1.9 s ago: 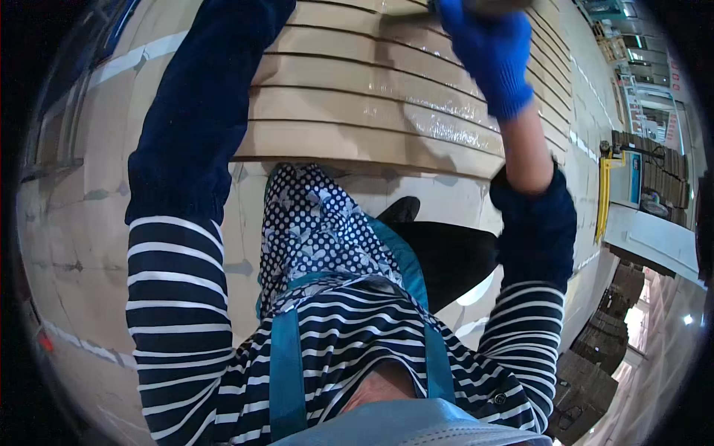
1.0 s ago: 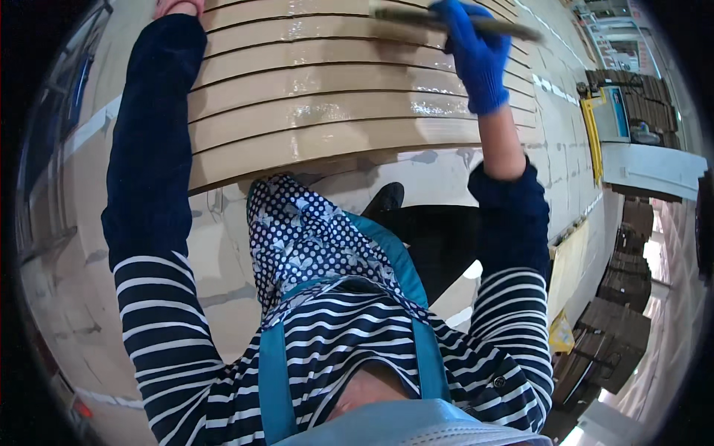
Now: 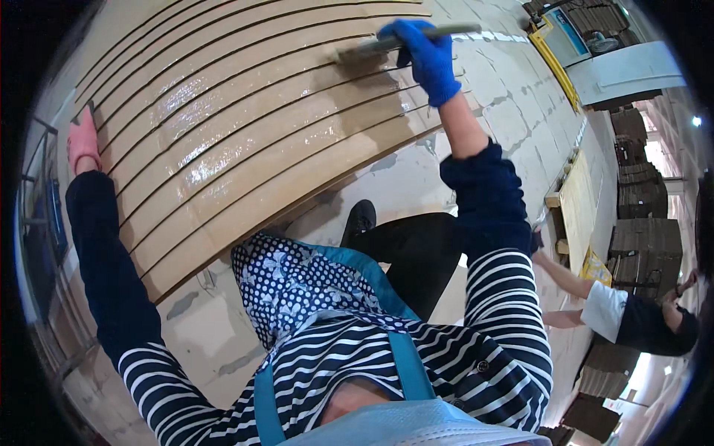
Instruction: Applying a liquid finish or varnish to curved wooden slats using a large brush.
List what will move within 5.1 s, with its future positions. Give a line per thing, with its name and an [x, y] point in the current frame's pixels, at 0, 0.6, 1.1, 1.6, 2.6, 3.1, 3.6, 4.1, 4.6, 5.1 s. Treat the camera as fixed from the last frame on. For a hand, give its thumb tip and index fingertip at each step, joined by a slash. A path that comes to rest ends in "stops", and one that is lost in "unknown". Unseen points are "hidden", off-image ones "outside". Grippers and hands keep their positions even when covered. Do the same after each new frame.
large wooden-handled brush: [396, 43] [419, 77] outside outside [359, 89] [410, 74] [343, 195] [259, 258] [244, 249] [281, 205]
left hand: [88, 104]/[75, 120] [83, 111]/[72, 123] [87, 106]/[76, 115] [83, 111]/[70, 124] [85, 109]/[71, 124] [88, 101]/[79, 116] [92, 96]/[80, 115] [97, 106]/[91, 114] [82, 107]/[80, 114] [92, 101]/[82, 115]
right hand: [414, 31]/[399, 41] [437, 73]/[425, 59] outside outside [365, 78]/[362, 85] [416, 63]/[401, 62] [346, 195]/[346, 192] [268, 259]/[264, 258] [248, 250]/[243, 245] [293, 207]/[284, 197]

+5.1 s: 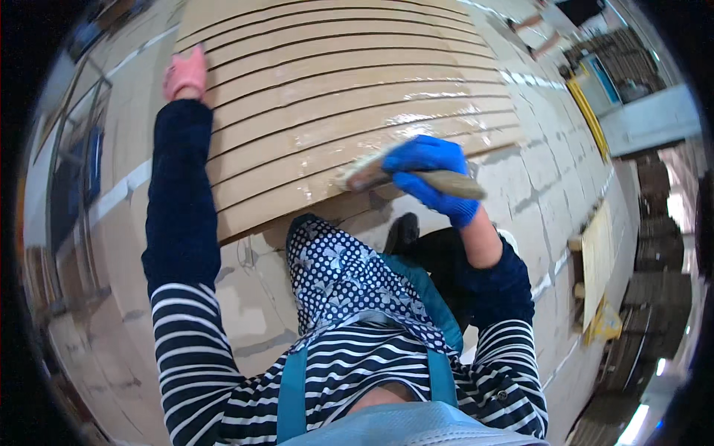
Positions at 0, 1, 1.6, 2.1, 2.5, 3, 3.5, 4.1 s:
large wooden-handled brush: [396, 172] [440, 255] [450, 255] stops
fanned stack of cardboard sheets: [340, 67] [340, 67] [336, 70] [352, 48] [343, 95] [343, 100] [330, 98] [338, 86]
left hand: [199, 45]/[179, 56] [170, 190]/[174, 198] [183, 201]/[175, 226] [136, 206]/[160, 198] [151, 195]/[141, 199] [163, 186]/[156, 199] [166, 177]/[162, 192] [146, 186]/[154, 202]
right hand: [403, 176]/[398, 166] [432, 257]/[434, 253] [510, 130]/[507, 117] [526, 111]/[520, 103] [515, 105]/[507, 112] [510, 102]/[508, 113] [507, 98]/[505, 108] [516, 119]/[517, 109]

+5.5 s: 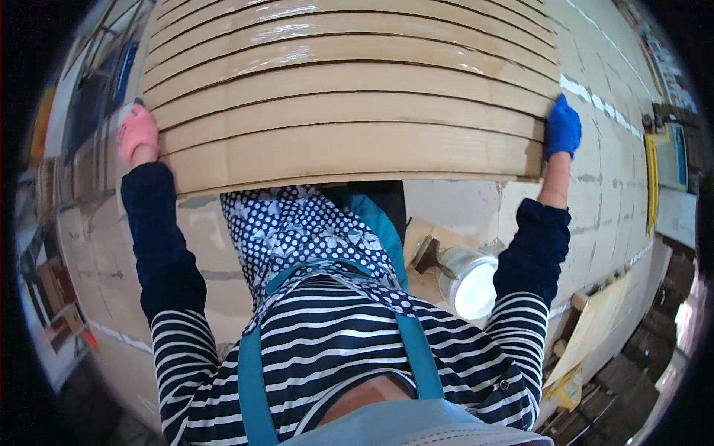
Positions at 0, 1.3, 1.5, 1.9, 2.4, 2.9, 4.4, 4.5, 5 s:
fanned stack of cardboard sheets: [357, 50] [351, 48] [350, 49] [344, 59] [351, 72] [356, 64] [338, 64] [333, 64] [330, 64]
left hand: [135, 103]/[133, 118] [138, 115]/[141, 117] [127, 136]/[137, 130] [124, 140]/[129, 142] [148, 156]/[143, 171] [141, 176]/[127, 163] [139, 113]/[140, 128] [137, 113]/[139, 127] [147, 133]/[159, 136]
right hand: [560, 95]/[557, 109] [555, 122]/[562, 113] [557, 122]/[563, 117] [561, 122]/[556, 131] [550, 139]/[553, 153] [566, 153]/[571, 144] [556, 97]/[555, 115] [556, 95]/[555, 115] [548, 110]/[548, 131]

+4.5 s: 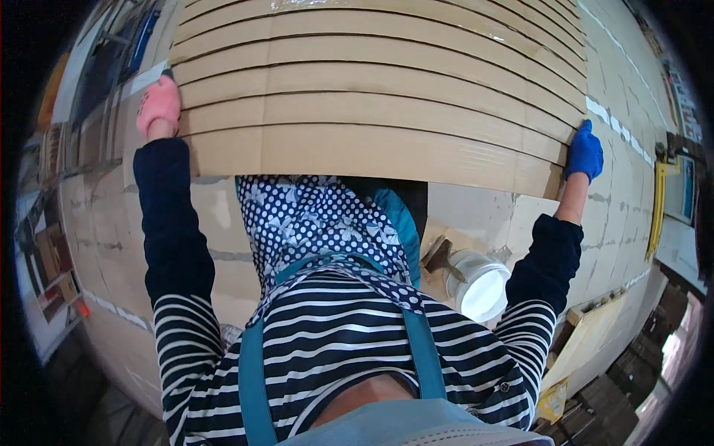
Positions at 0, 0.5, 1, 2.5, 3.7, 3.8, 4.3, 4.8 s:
fanned stack of cardboard sheets: [385, 54] [382, 53] [389, 49] [395, 55] [413, 65] [412, 64] [414, 72] [422, 71]
left hand: [163, 76]/[162, 92] [172, 98]/[183, 103] [160, 97]/[162, 83] [177, 89]/[174, 94] [156, 118]/[152, 119] [159, 118]/[159, 117] [167, 134]/[171, 152] [155, 149]/[153, 131]
right hand: [587, 119]/[583, 138] [578, 133]/[573, 152] [581, 134]/[588, 123] [583, 124]/[575, 140] [588, 159]/[578, 168] [587, 157]/[577, 168] [571, 174]/[568, 192] [581, 190]/[574, 189]

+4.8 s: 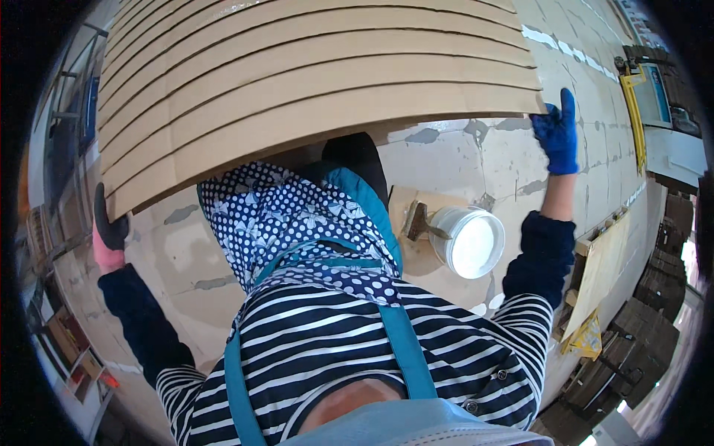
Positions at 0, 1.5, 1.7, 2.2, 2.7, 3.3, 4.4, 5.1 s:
large wooden-handled brush: [423, 224] [423, 224] [423, 224] [423, 224] [423, 224] [423, 224] [438, 225] [481, 248]
fanned stack of cardboard sheets: [307, 47] [300, 40] [284, 45] [291, 40] [290, 21] [312, 18] [280, 23] [280, 23]
left hand: [117, 200]/[112, 186] [125, 142]/[124, 143] [119, 160]/[120, 157] [117, 161]/[119, 154] [111, 148]/[118, 148] [119, 96]/[117, 114] [114, 87]/[106, 108] [116, 90]/[103, 101]
right hand: [528, 105]/[522, 108] [495, 50]/[505, 60] [495, 39]/[494, 51] [504, 51]/[505, 64] [518, 50]/[514, 65] [527, 71]/[525, 65] [444, 223]/[438, 217] [488, 248]/[487, 249]

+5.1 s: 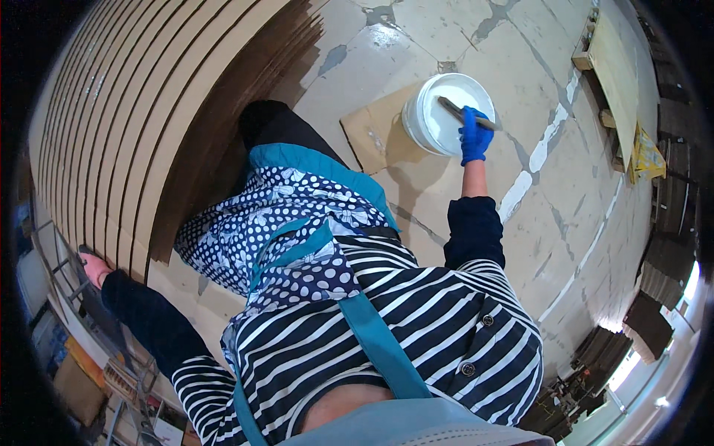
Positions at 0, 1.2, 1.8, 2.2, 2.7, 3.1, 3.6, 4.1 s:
large wooden-handled brush: [464, 114] [479, 112] [101, 113] [128, 134] [119, 159] [59, 137] [47, 153] [66, 180]
left hand: [82, 251]/[83, 264] [77, 258]/[86, 253] [71, 231]/[73, 235] [71, 233]/[74, 238] [67, 233]/[76, 244] stops
right hand: [472, 110]/[472, 111] [469, 110]/[474, 95] [77, 124]/[82, 114] [95, 145]/[110, 134] [84, 169]/[97, 155] [46, 151]/[52, 141] [41, 165]/[47, 155] [61, 202]/[64, 191]

